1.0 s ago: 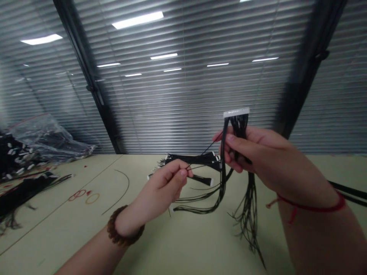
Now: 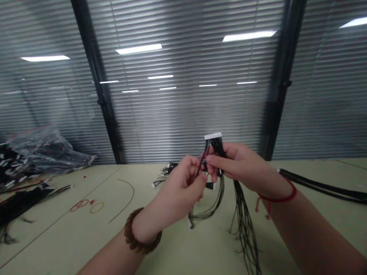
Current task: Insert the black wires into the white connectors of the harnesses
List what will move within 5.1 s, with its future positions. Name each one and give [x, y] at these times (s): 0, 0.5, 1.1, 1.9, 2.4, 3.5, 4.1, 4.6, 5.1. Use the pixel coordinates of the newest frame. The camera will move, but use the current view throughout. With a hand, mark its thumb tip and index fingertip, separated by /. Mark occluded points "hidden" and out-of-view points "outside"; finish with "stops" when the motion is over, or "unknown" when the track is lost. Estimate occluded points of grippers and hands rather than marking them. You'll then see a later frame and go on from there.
black wire harness with white connectors: [221, 162] [216, 159] [207, 147] [208, 149] [204, 152] [205, 150] [198, 147] [207, 150] [190, 145]
left hand: [209, 171]/[205, 169] [192, 155]/[200, 151] [202, 139]/[201, 129] [205, 148]/[202, 143] [205, 154]/[200, 149] [209, 150]/[206, 149] [198, 145]/[198, 149] [206, 144]/[209, 138] [198, 132]/[195, 122]
right hand: [203, 159]/[204, 162] [215, 148]/[200, 150] [202, 143]/[195, 135] [205, 151]/[207, 147] [200, 152]/[204, 149] [204, 158]/[206, 152] [214, 141]/[216, 149] [205, 149]/[206, 159] [198, 181]/[198, 168]

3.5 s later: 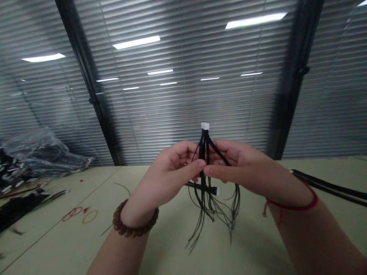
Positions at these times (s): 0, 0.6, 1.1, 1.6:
black wire harness with white connectors: [205, 163] [195, 157] [207, 162] [184, 156]
left hand: [210, 163]/[206, 161] [195, 155]/[195, 161] [206, 155]/[210, 145] [193, 139]/[191, 125]
right hand: [204, 174]/[206, 164] [217, 150]/[220, 159] [204, 160]/[207, 172] [195, 205]/[196, 184]

